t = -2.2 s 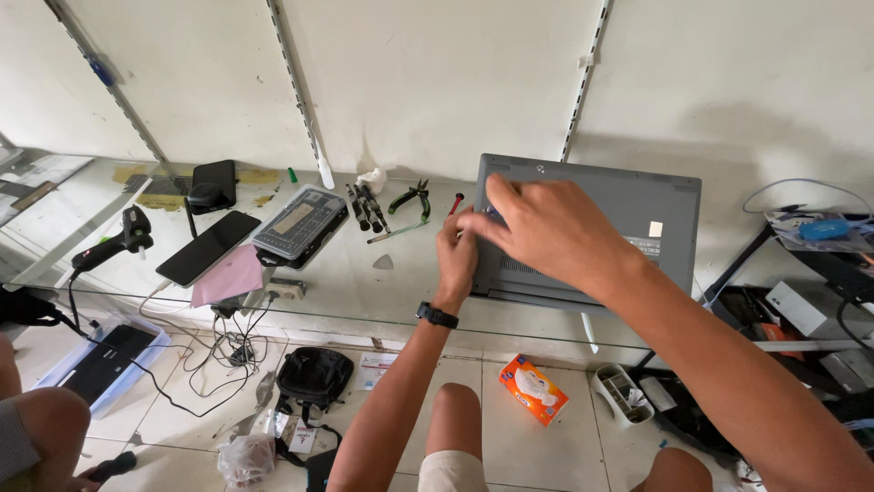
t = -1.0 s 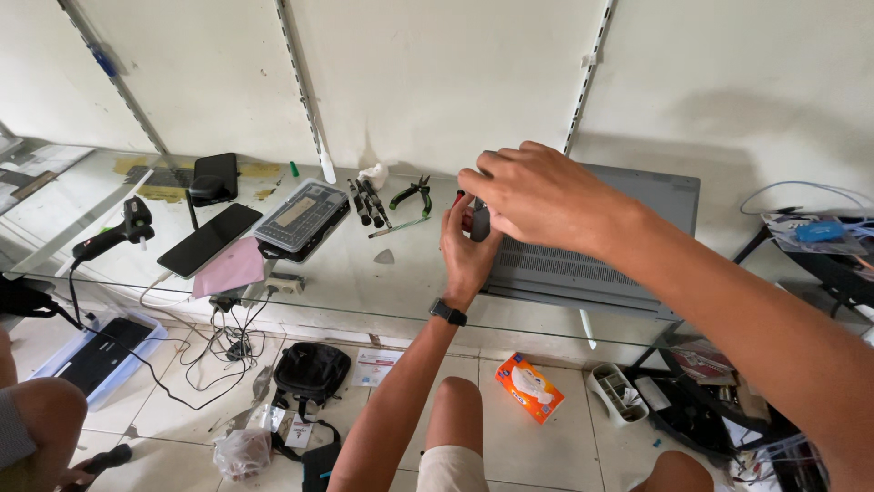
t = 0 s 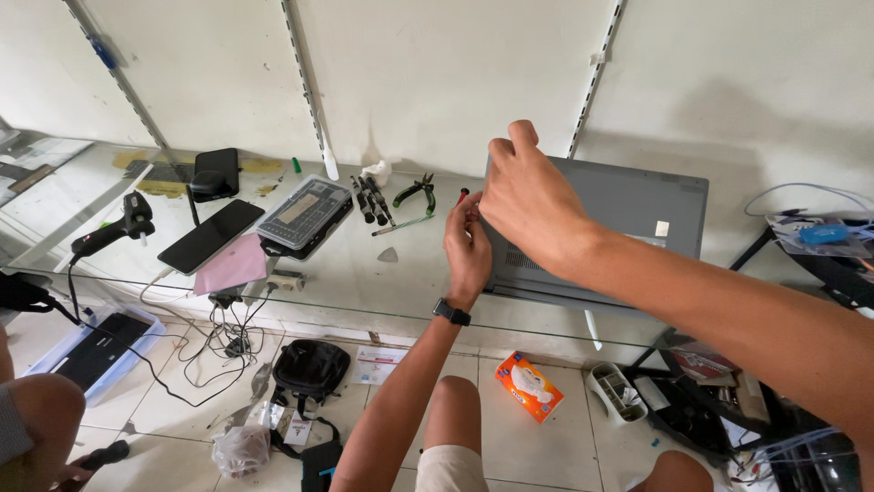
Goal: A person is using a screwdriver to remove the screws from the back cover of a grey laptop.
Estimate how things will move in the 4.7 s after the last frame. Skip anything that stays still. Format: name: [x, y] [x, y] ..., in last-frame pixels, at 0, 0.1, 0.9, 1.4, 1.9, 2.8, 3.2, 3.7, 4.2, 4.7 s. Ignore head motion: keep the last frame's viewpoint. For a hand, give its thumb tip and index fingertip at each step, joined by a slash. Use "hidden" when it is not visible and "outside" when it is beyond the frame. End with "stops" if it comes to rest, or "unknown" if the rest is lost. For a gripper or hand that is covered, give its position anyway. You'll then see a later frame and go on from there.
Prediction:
blue-handled screwdriver: hidden hidden [505, 280] hidden hidden outside outside outside outside hidden
right hand: [534, 193]/[538, 205] [529, 195]/[532, 205] [512, 198]/[509, 204] [563, 264]/[559, 269] [566, 414]/[553, 420] [685, 253]/[709, 246] [679, 254]/[707, 250] stops

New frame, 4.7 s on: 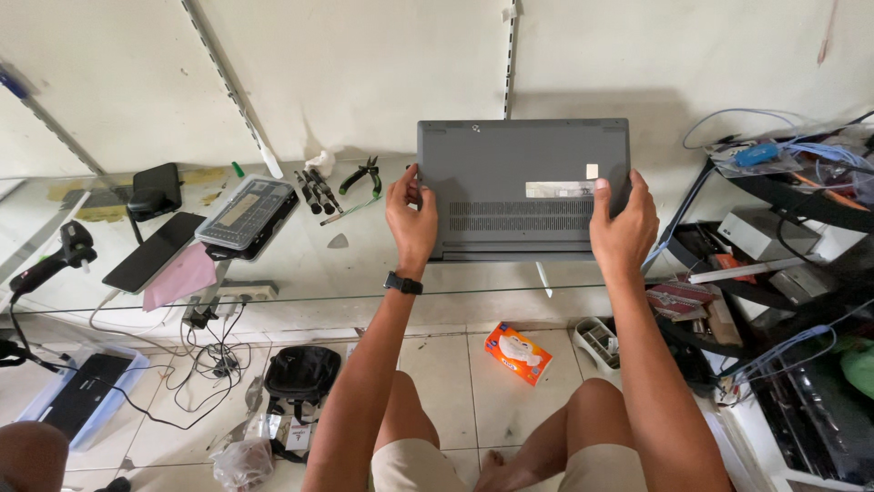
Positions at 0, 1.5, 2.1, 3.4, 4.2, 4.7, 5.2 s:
blue-handled screwdriver: hidden hidden [485, 175] [496, 197] [449, 247] hidden hidden
right hand: [606, 187]/[634, 180] [747, 345]/[724, 331] [513, 183]/[512, 174] [522, 202]/[528, 195] [443, 249]/[439, 238] [434, 254]/[425, 251] [418, 234]/[404, 222]

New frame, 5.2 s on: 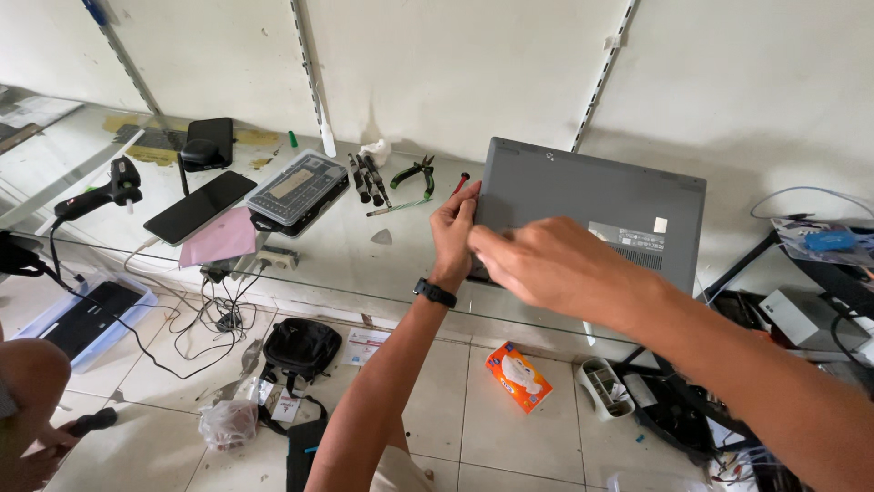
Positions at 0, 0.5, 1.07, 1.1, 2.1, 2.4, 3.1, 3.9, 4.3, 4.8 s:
blue-handled screwdriver: hidden hidden hidden hidden [505, 236] [524, 229] [527, 252] [545, 227] [524, 205] [511, 196]
right hand: [493, 265]/[479, 247] [473, 288]/[465, 251] [516, 269]/[516, 277] [515, 271]/[515, 278] [509, 258]/[504, 266] [525, 256]/[525, 265] [555, 255]/[538, 248] [547, 241]/[552, 244] [513, 218]/[510, 222] [502, 212]/[497, 214]

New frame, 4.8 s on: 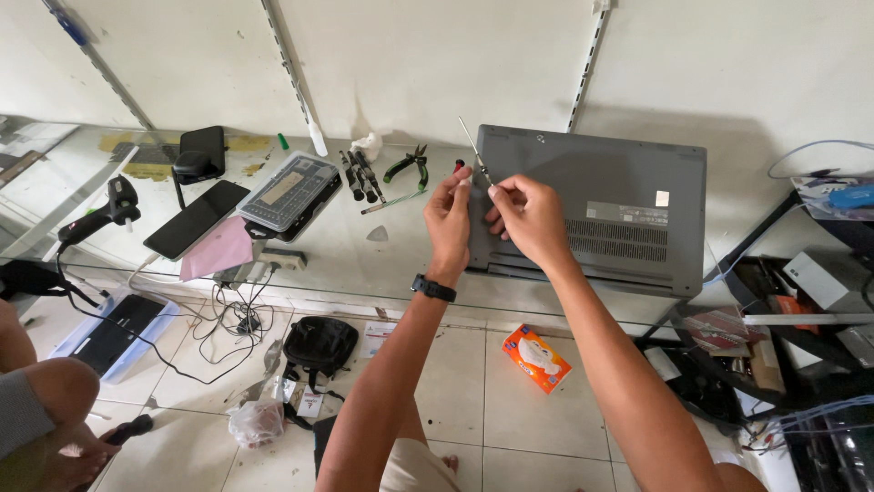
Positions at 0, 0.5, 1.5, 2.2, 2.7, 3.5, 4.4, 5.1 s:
blue-handled screwdriver: [493, 186] [505, 183] [532, 289] [514, 285] [507, 295] [507, 295] [471, 276] [443, 270]
grey triangular pry pick: [377, 234] [377, 234] [377, 234] [377, 234] [376, 235] [532, 233] [466, 173] hidden
left hand: [463, 187]/[466, 176] [468, 188]/[469, 177] [476, 191]/[473, 179] [474, 188]/[469, 168] [472, 189]/[473, 160] [466, 190]/[470, 163] [478, 189]/[477, 160] [478, 185]/[476, 168]
right hand: [494, 199]/[489, 202] [509, 189]/[508, 193] [531, 293]/[531, 296] [518, 295]/[517, 293] [387, 244]/[373, 231] [530, 258]/[513, 239] [482, 290]/[487, 288] [695, 254]/[697, 257]

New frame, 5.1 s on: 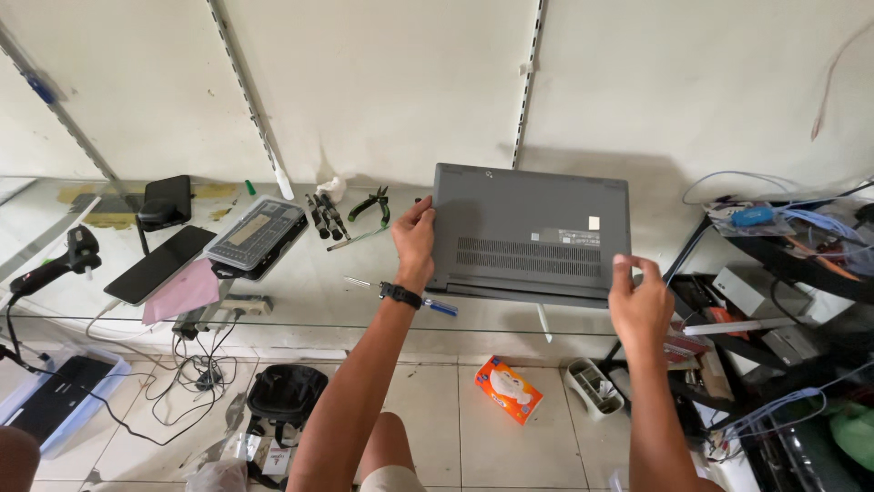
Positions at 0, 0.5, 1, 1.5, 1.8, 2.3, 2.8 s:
grey laptop: [530, 235] [528, 235] [534, 226] [528, 235] [529, 235] [535, 223] [532, 189]
left hand: [435, 218]/[433, 203] [437, 220]/[433, 199] [438, 211]/[437, 185] [434, 217]/[433, 202] [438, 223]/[432, 202] [450, 205]/[442, 177] [502, 110]/[499, 84]
right hand: [622, 267]/[626, 270] [620, 270]/[629, 280] [620, 271]/[629, 282] [618, 273]/[626, 280] [619, 271]/[626, 280] [624, 271]/[628, 285] [591, 286]/[582, 302]

